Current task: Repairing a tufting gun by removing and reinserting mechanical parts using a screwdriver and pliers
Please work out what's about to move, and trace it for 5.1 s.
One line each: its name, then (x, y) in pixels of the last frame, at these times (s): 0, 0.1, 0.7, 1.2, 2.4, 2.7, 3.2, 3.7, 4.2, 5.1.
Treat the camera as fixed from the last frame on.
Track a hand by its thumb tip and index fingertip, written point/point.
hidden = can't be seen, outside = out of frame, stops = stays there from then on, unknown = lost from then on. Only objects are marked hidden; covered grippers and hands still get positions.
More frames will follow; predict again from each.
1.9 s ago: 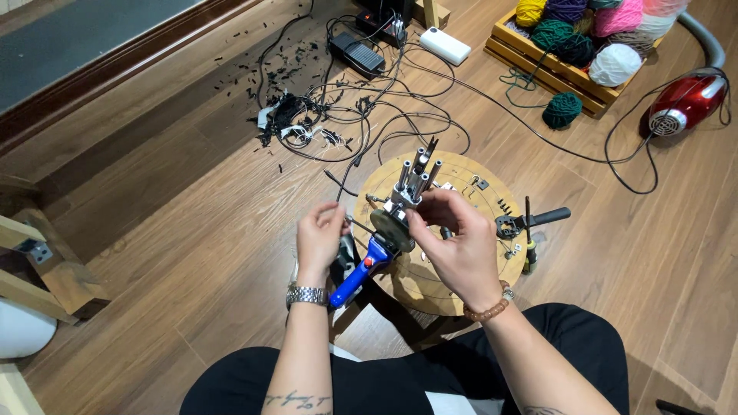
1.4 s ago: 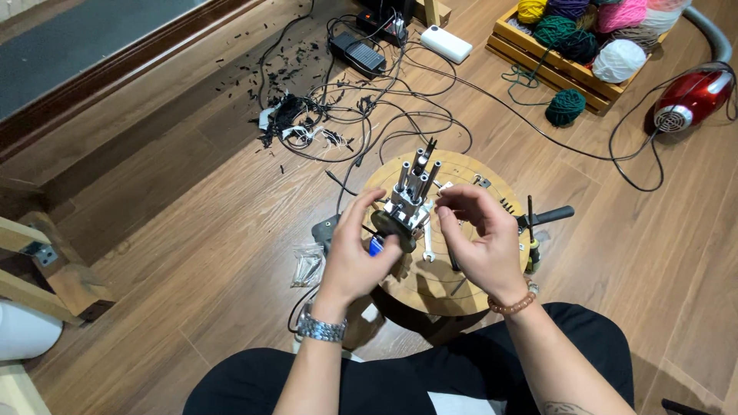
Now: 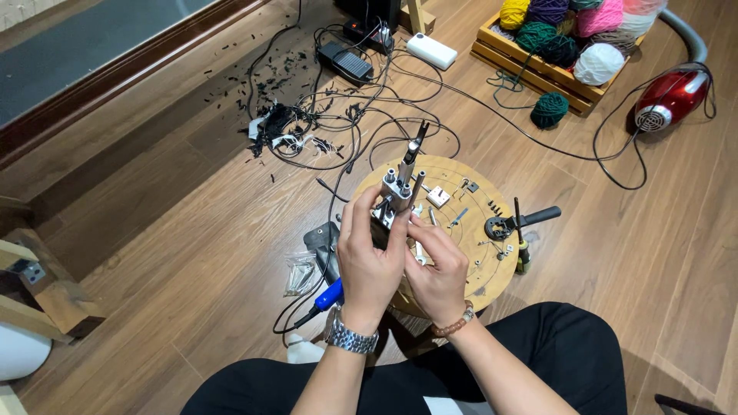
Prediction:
tufting gun body with blue handle and metal rods: (384, 221) (383, 223) (397, 224) (397, 236) stops
metal slider block with scissor blades: (400, 182) (400, 180) (368, 116) (413, 261) (443, 294) (440, 295) (439, 300) (437, 301) (439, 302) (446, 303)
left hand: (409, 211)/(382, 185) (413, 210)/(377, 176) (399, 160)/(359, 123) (420, 288)/(396, 260) (461, 317)/(427, 307) (461, 320)/(425, 307) (463, 324)/(426, 314) (457, 324)/(422, 314) (455, 323)/(423, 315) (438, 313)/(458, 295)
right hand: (398, 238)/(397, 225) (398, 241)/(399, 228) (395, 240)/(398, 226) (439, 260)/(435, 246) (458, 289)/(449, 271) (457, 289)/(445, 273) (458, 289)/(444, 276) (456, 290)/(442, 278) (459, 291)/(446, 279) (482, 289)/(466, 279)

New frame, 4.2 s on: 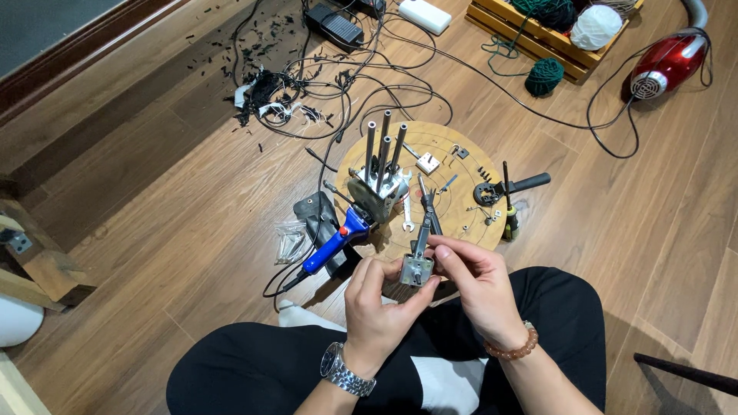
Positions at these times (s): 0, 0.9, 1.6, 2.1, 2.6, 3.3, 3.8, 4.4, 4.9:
left hand: (434, 279)/(401, 272) (416, 270)/(438, 254) (412, 270)/(440, 263) (412, 270)/(435, 260) (414, 270)/(432, 269) (414, 268)/(434, 275) (419, 272)/(436, 281) (417, 269)/(434, 277) (425, 271)/(442, 271)
right hand: (440, 251)/(427, 240) (460, 246)/(446, 237) (456, 247)/(443, 237) (432, 260)/(432, 241) (432, 263)/(428, 245) (432, 267)/(430, 251) (432, 270)/(433, 262) (428, 276)/(430, 254) (430, 275)/(430, 245)

